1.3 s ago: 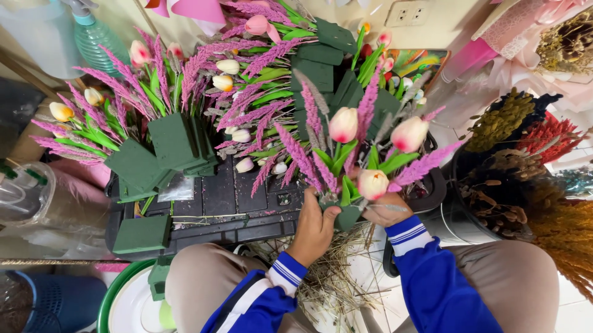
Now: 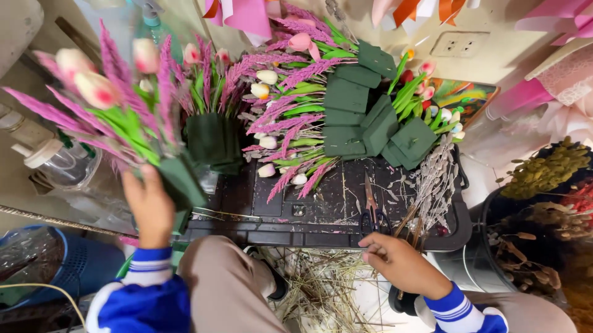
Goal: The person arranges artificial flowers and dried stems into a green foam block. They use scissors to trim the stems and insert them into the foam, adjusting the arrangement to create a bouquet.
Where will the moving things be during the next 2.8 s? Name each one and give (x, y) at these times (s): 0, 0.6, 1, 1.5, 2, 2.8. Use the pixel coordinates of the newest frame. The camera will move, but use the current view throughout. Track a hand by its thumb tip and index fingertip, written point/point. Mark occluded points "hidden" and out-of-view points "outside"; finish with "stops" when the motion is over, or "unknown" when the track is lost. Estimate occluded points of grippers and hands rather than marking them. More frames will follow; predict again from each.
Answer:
pink tulip and lavender bouquet in green foam block: (134, 134) (115, 119) (131, 119) (130, 119) (123, 114) (127, 118)
left hand: (144, 166)/(132, 149) (121, 140)/(122, 149) (137, 132)/(133, 146) (145, 136)/(129, 151) (131, 139)/(125, 139) (145, 141)/(137, 144)

